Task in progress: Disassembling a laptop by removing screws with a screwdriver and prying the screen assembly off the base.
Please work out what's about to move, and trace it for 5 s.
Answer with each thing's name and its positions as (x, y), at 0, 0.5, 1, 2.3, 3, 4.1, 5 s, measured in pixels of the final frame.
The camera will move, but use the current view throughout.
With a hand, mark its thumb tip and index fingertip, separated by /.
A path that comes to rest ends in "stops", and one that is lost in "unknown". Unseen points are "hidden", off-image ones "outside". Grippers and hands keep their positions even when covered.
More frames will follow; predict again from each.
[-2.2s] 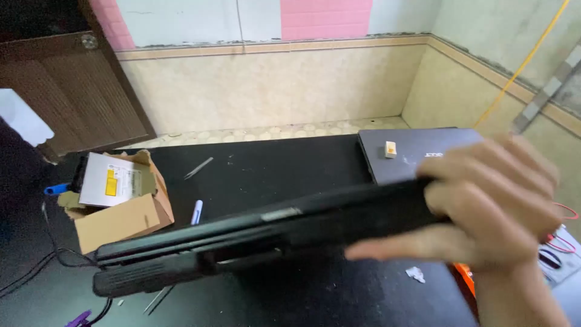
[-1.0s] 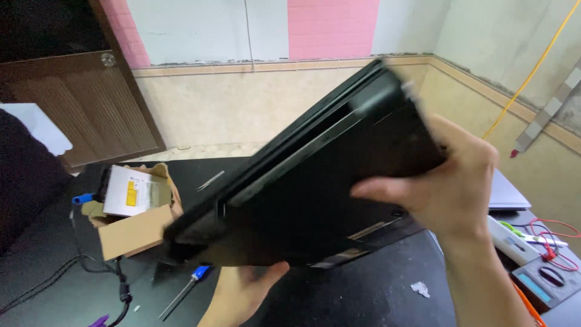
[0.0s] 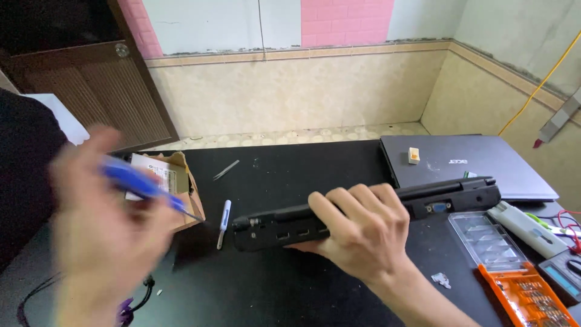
black Dell laptop: (363, 218) (360, 199) (361, 196) (358, 207) (361, 206) (361, 203) (369, 203)
blue and gray screwdriver: (145, 186) (154, 167) (166, 142) hidden (166, 187) (183, 175) (176, 169)
right hand: (276, 238)/(320, 204) (262, 230)/(319, 193) (263, 224)/(316, 186) (269, 236)/(319, 189) (271, 235)/(315, 183) (272, 234)/(316, 181) (274, 233)/(329, 191)

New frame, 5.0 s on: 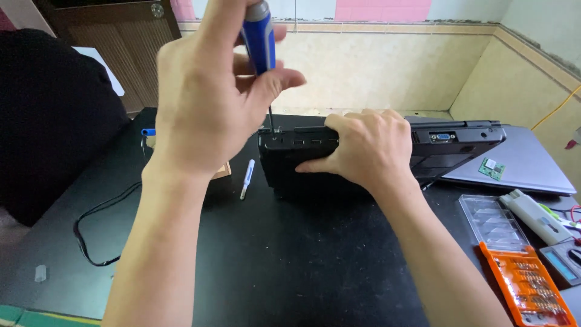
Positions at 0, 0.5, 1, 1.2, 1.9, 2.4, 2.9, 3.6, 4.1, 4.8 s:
black Dell laptop: (379, 153) (378, 153) (385, 169) (385, 170) (383, 168) (387, 165) (384, 169) (385, 170) (386, 175) (381, 165)
blue and gray screwdriver: (262, 56) (259, 65) (261, 149) (249, 170) (258, 139) (249, 124) (249, 135) (239, 135) (251, 136) (243, 113)
left hand: (303, 68)/(266, 3) (290, 70)/(262, 25) (285, 154)/(273, 119) (285, 178)/(252, 147) (280, 146)/(261, 108) (283, 133)/(257, 88) (276, 130)/(246, 96) (265, 140)/(232, 93) (265, 153)/(263, 95) (296, 118)/(257, 67)
right hand: (295, 170)/(346, 141) (293, 171)/(340, 137) (292, 184)/(342, 156) (293, 184)/(342, 159) (297, 183)/(344, 156) (297, 185)/(343, 149) (296, 185)/(343, 152) (296, 186)/(344, 154) (294, 189)/(341, 152) (295, 182)/(343, 148)

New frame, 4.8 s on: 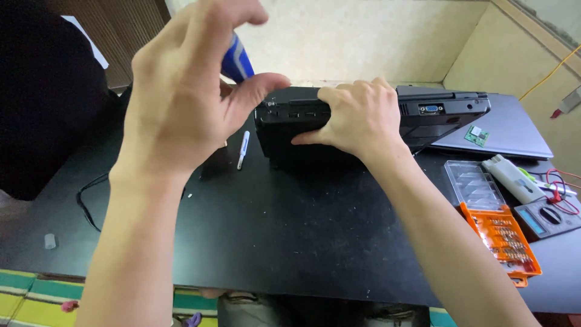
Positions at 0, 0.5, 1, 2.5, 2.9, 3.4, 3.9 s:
black Dell laptop: (368, 125) (368, 123) (365, 123) (365, 113) (363, 113) (364, 111) (367, 111)
blue and gray screwdriver: (239, 65) (244, 41) (235, 30) (139, 29) (219, 98) (229, 93) (242, 87)
left hand: (286, 71)/(250, 20) (299, 54)/(239, 5) (282, 32)/outside (205, 17)/(179, 9) (254, 101)/(254, 104) (261, 101)/(246, 100) (270, 98)/(258, 104)

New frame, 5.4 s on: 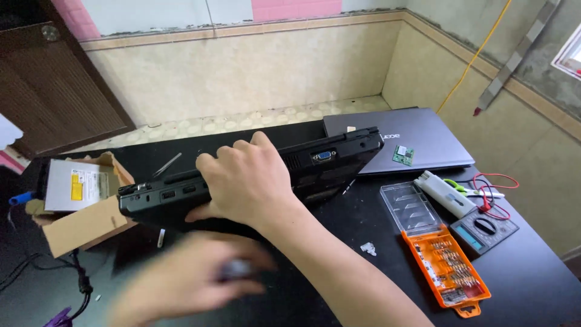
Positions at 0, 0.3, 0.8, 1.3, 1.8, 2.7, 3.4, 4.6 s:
black Dell laptop: (254, 184) (250, 189) (248, 189) (226, 198) (228, 193) (226, 202) (219, 200) (221, 192)
blue and gray screwdriver: (222, 271) (119, 201) (101, 210) (279, 190) (362, 118) (398, 118) (414, 126) (369, 107)
left hand: (262, 285)/(272, 271) (161, 221)/(145, 161) (144, 222)/(137, 176) (299, 189)/(320, 158) (368, 130)/(401, 74) (370, 142)/(456, 79) (366, 157)/(466, 85) (389, 134)/(398, 59)
right hand: (186, 220)/(219, 176) (202, 219)/(228, 169) (352, 175)/(348, 146) (332, 188)/(335, 157) (351, 183)/(345, 139) (354, 186)/(355, 152) (352, 189)/(354, 158) (345, 172)/(346, 133)

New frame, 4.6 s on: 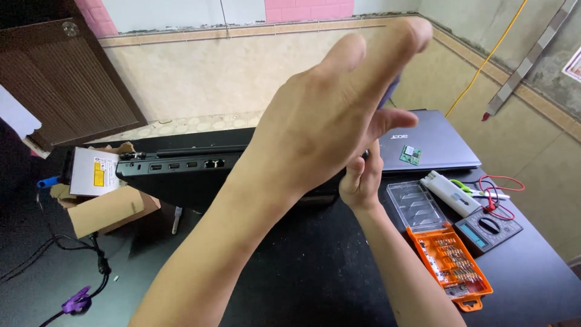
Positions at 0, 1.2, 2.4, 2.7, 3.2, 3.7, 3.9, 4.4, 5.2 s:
blue and gray screwdriver: (386, 95) (397, 80) (338, 106) (336, 124) (359, 110) (375, 102) (369, 114) (347, 106) (215, 98)
left hand: (402, 121)/(414, 51) (388, 107)/(440, 36) (333, 126)/(361, 79) (371, 138)/(346, 102) (382, 130)/(387, 58) (411, 128)/(390, 53) (403, 129)/(407, 51) (397, 127)/(351, 74) (281, 117)/(290, 88)
right hand: (357, 162)/(359, 127) (360, 163)/(356, 134) (355, 168)/(349, 140) (356, 170)/(354, 135) (354, 169)/(349, 137) (356, 173)/(356, 132) (357, 172)/(354, 135) (357, 171)/(354, 134) (350, 172)/(346, 148)

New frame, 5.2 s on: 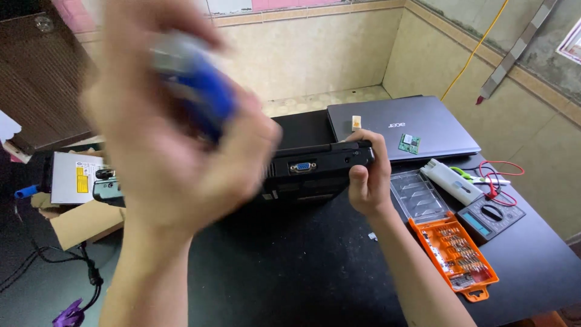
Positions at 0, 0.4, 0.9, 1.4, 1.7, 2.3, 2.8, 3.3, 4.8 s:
black Dell laptop: (236, 183) (239, 184) (242, 182) (238, 181) (251, 179) (256, 175) (267, 185) (269, 210) (253, 228)
blue and gray screwdriver: (200, 95) (317, 136) (322, 134) (341, 137) (432, 203) (455, 204) (159, 163) (113, 194) (111, 220)
left hand: (284, 116)/(297, 80) (351, 141)/(349, 145) (350, 139)/(354, 135) (382, 144)/(385, 138) (475, 216)/(470, 223) (492, 224)/(500, 230) (217, 155)/(183, 126) (168, 188)/(148, 156) (130, 218)/(142, 200)
right hand: (358, 171)/(350, 143) (359, 167)/(354, 145) (359, 156)/(357, 148) (360, 153)/(351, 160) (369, 160)/(358, 130) (369, 155)/(357, 128) (369, 150)/(360, 135) (378, 159)/(368, 138) (328, 209)/(342, 174)

